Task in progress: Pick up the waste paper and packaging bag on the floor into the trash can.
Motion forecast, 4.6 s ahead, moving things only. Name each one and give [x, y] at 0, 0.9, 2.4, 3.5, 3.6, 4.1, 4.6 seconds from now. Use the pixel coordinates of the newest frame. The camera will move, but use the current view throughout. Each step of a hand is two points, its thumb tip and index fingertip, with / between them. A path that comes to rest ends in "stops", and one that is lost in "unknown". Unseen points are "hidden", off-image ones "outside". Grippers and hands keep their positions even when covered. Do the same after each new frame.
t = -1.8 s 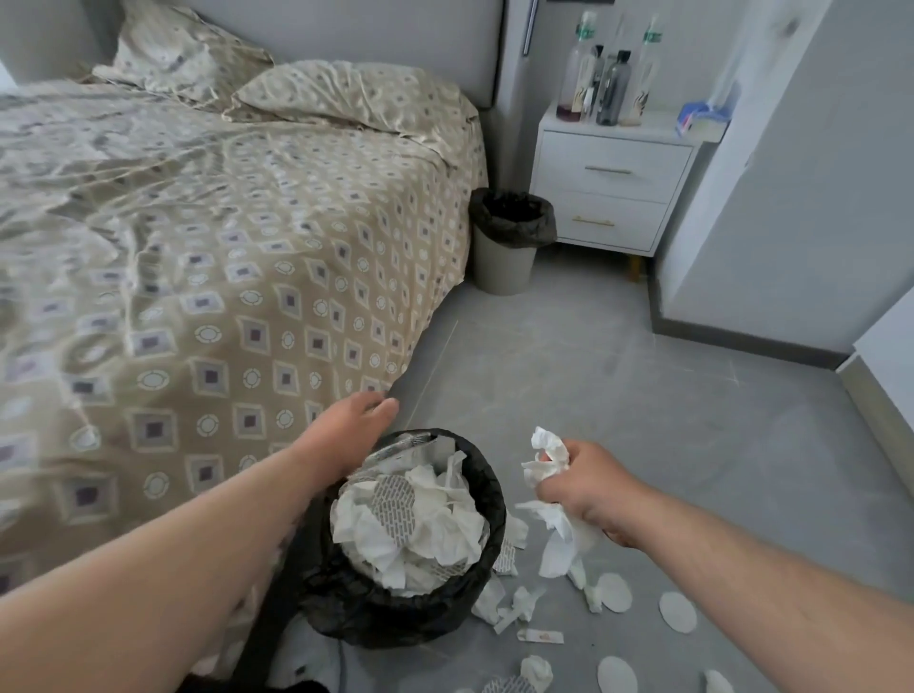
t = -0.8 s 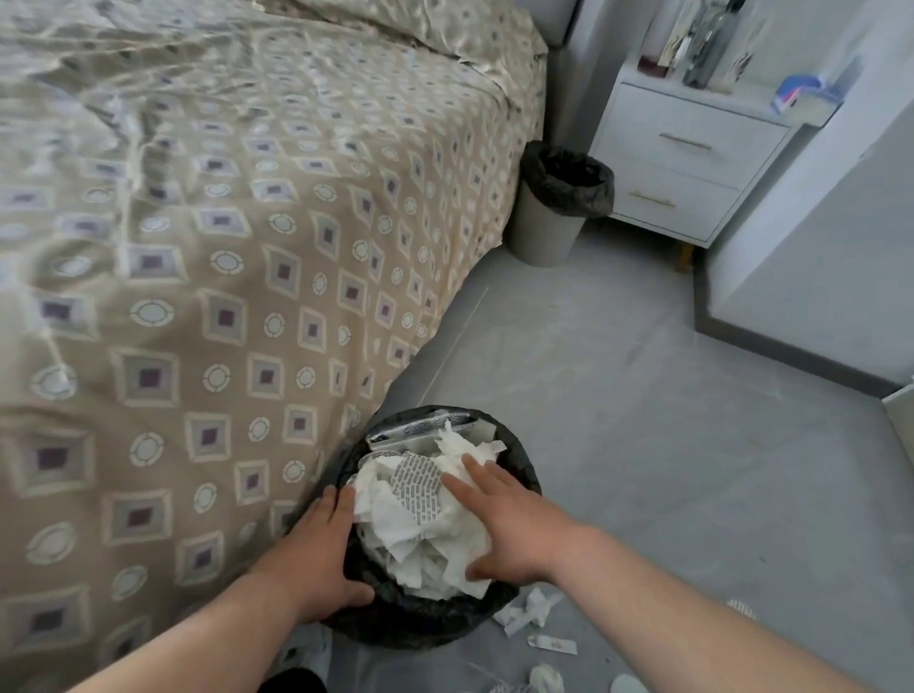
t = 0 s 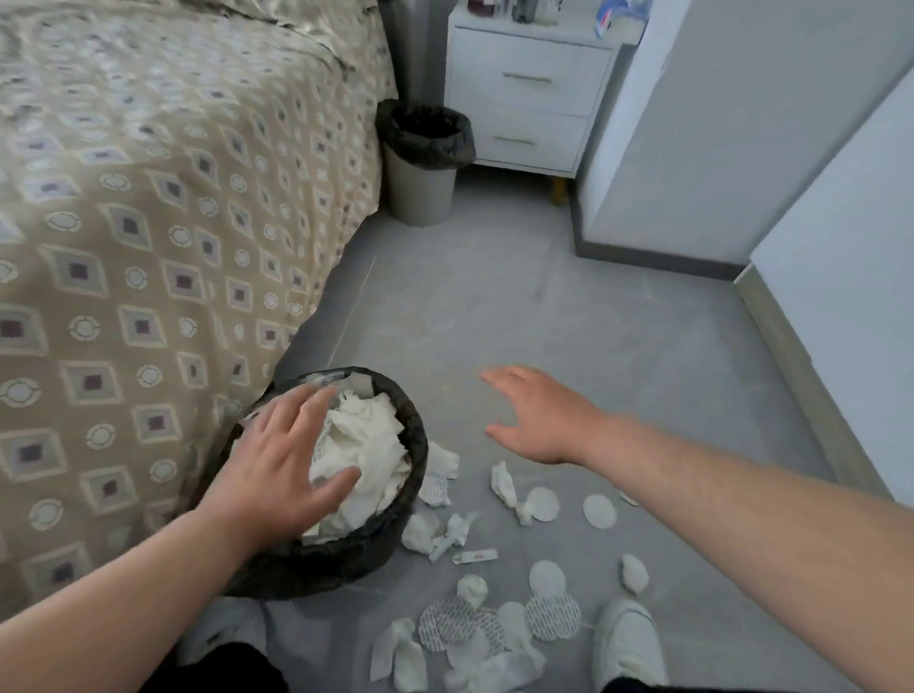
bunch of white tissue and paper scraps: [436, 479] [428, 463] [473, 553] [463, 411] [418, 391] [254, 451] [300, 457]
bunch of round printed seal liners: [600, 510] [608, 497] [543, 570] [552, 421] [519, 412] [427, 400] [452, 399]
left hand: [362, 465]/[333, 387] [470, 468]/[431, 442] [483, 542]/[486, 542] [468, 391]/[451, 413] [425, 370]/[390, 389] [242, 442]/[255, 453] [343, 478]/[324, 434]
right hand: [485, 426]/[481, 369] [590, 491]/[604, 481] [533, 577]/[539, 539] [530, 407]/[554, 400] [497, 392]/[523, 386] [416, 380]/[437, 378] [442, 380]/[460, 383]

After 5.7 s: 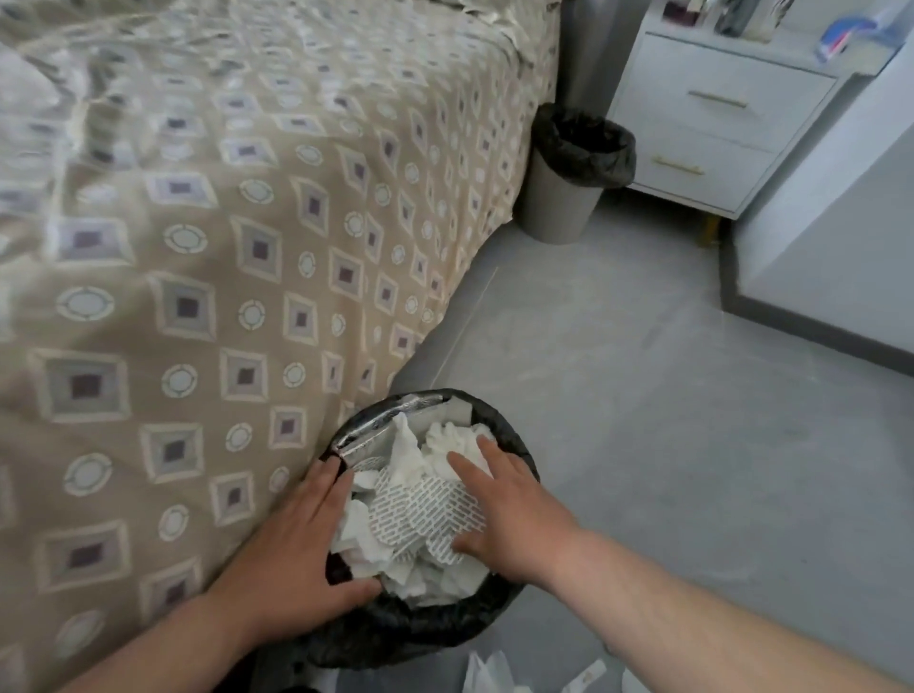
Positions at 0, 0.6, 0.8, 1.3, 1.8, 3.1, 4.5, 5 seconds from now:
bunch of round printed seal liners: [431, 514] [468, 536] stops
bundle of white tissues and round liners: [493, 676] [493, 676] [493, 676] outside outside outside [423, 500] [409, 536]
left hand: [382, 573]/[344, 450] [548, 581]/[536, 472] outside/[680, 625] outside outside [575, 679]/[602, 676] [386, 512]/[384, 441] [396, 591]/[358, 444]
right hand: [451, 533]/[449, 443] [598, 506]/[601, 453] [753, 599]/[756, 582] outside outside outside/[619, 690] [453, 466]/[470, 429] [438, 567]/[429, 471]

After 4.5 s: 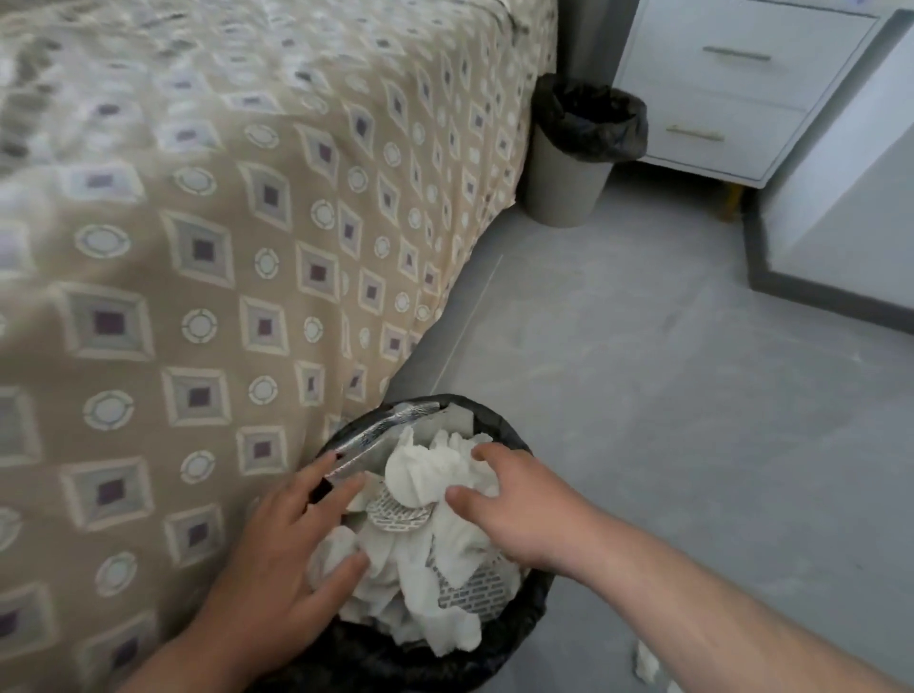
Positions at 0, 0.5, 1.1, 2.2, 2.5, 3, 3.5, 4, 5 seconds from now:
bundle of white tissues and round liners: [421, 522] [410, 559] [385, 481] [385, 481] [385, 481] [385, 481] [385, 481] [385, 481] hidden
tissue scraps with a small red-marked packet: [650, 664] [650, 664] [650, 664] [648, 687] outside outside [667, 587] [426, 497] [475, 539]
pair of round white liners: outside outside outside outside outside outside [679, 683] [610, 499] [448, 473]
left hand: [367, 550]/[366, 464] [383, 642]/[339, 466] outside/[742, 621] outside outside outside [673, 584]/[678, 584] [441, 508]/[443, 506] [392, 643]/[363, 473]
right hand: [446, 489]/[468, 442] [437, 603]/[424, 490] [750, 585]/[755, 555] outside/[695, 667] outside/[683, 674] outside outside [579, 497]/[594, 485] [460, 588]/[450, 466]

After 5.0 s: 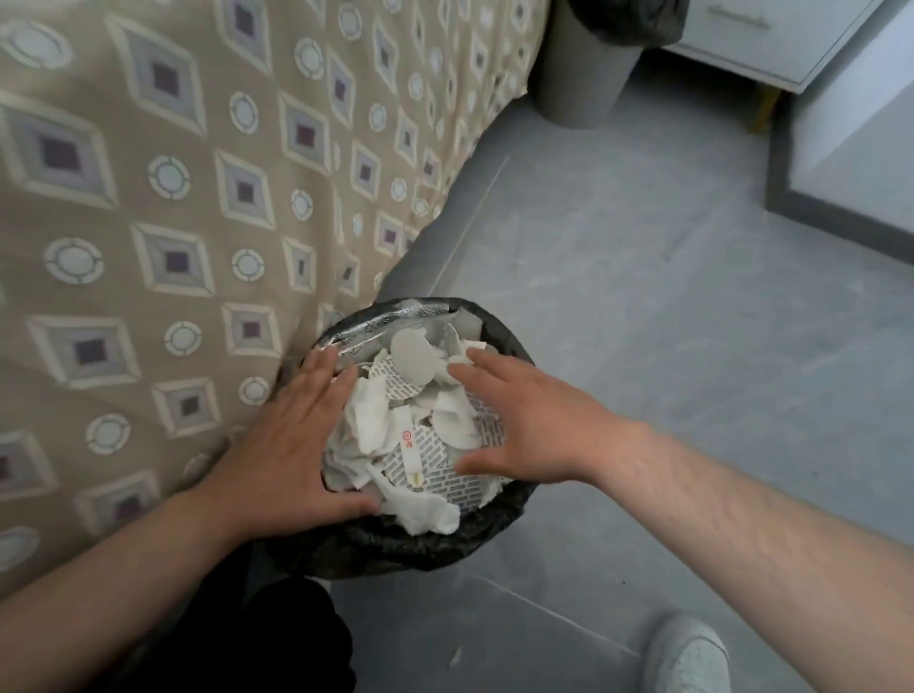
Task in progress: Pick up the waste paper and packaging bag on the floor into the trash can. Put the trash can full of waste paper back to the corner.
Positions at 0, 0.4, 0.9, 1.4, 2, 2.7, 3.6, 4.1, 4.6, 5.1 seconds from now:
black-lined trash can full of paper: [407, 436] [407, 436] [407, 436] [407, 436] [407, 436] [407, 436] [483, 419] [605, 211] hidden hidden
tiny white paper scrap: [456, 656] [456, 656] [456, 656] [460, 643] [467, 621] hidden hidden hidden hidden hidden
left hand: [387, 507]/[358, 358] [410, 500]/[390, 373] [424, 489]/[404, 381] [420, 468]/[401, 372] [419, 474]/[380, 362] [421, 473]/[386, 360] [400, 374]/[400, 393] [491, 114]/[534, 87] unknown
right hand: [452, 465]/[447, 356] [469, 470]/[469, 365] [507, 655]/[508, 636] [458, 641]/[456, 638] [465, 627]/[476, 616] [625, 366]/[619, 358] [607, 368]/[595, 392] [804, 143]/[783, 174] unknown

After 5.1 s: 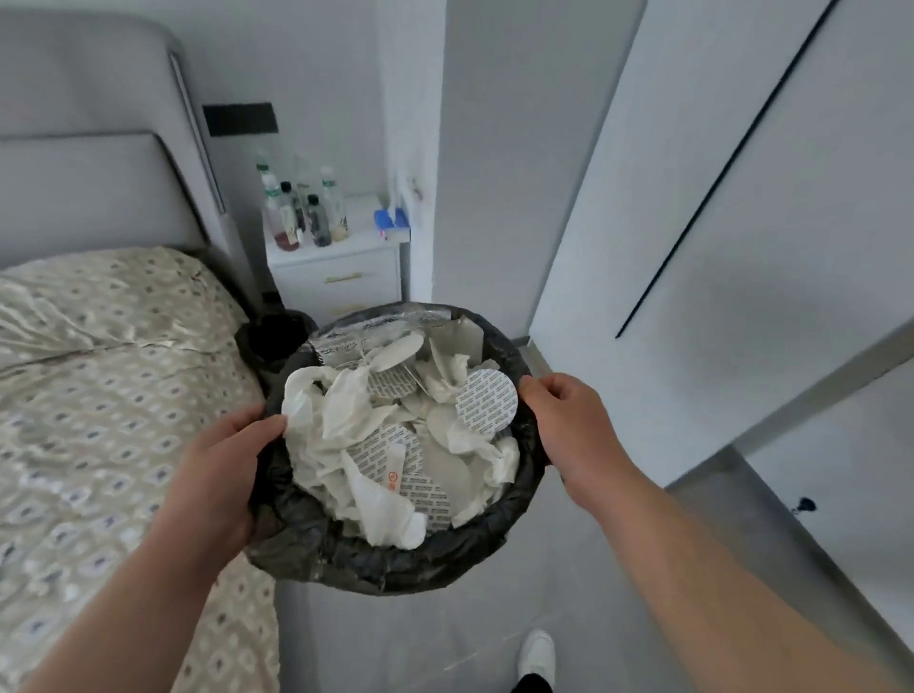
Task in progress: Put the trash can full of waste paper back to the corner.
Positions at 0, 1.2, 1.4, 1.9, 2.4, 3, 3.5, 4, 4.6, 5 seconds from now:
black-lined trash can full of paper: [403, 446] outside outside outside outside outside [835, 536] [794, 513] [780, 508] [783, 507]
left hand: [292, 419]/[311, 404] outside outside outside outside outside [803, 497]/[815, 493] [760, 482]/[767, 484] [745, 478]/[756, 479] [767, 478]/[759, 464]
right hand: [523, 379]/[522, 404] outside outside outside outside outside [894, 580]/[889, 584] [840, 552]/[841, 549] [821, 545]/[824, 544] [828, 541]/[824, 550]

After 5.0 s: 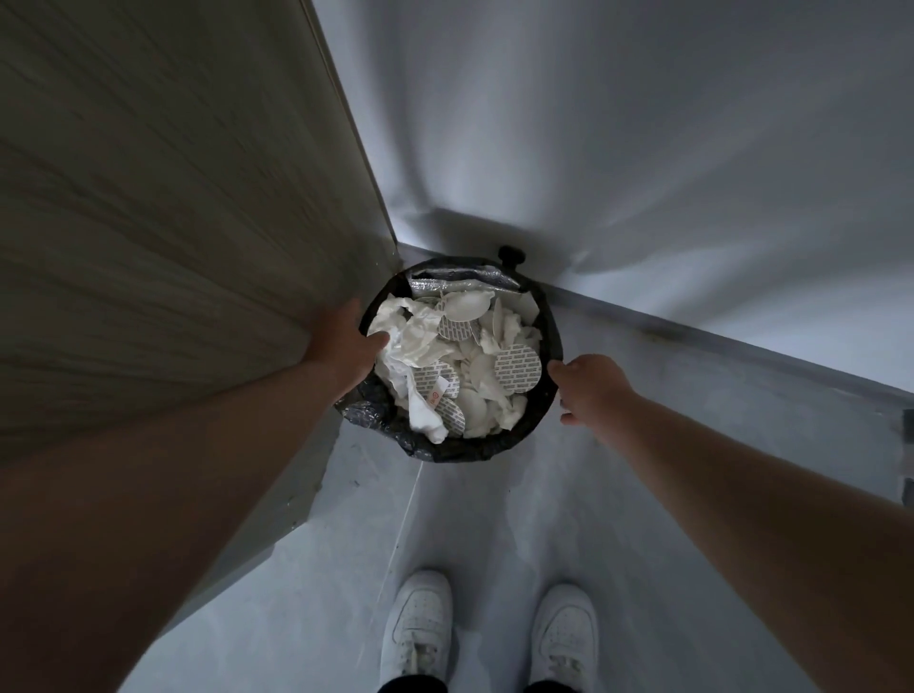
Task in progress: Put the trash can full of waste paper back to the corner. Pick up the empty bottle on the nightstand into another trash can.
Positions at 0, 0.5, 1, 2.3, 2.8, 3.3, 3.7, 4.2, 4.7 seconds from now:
left hand: [386, 335]/[365, 304] [380, 154]/[392, 192] unknown
right hand: [553, 365]/[556, 388] [882, 185]/[860, 261] unknown

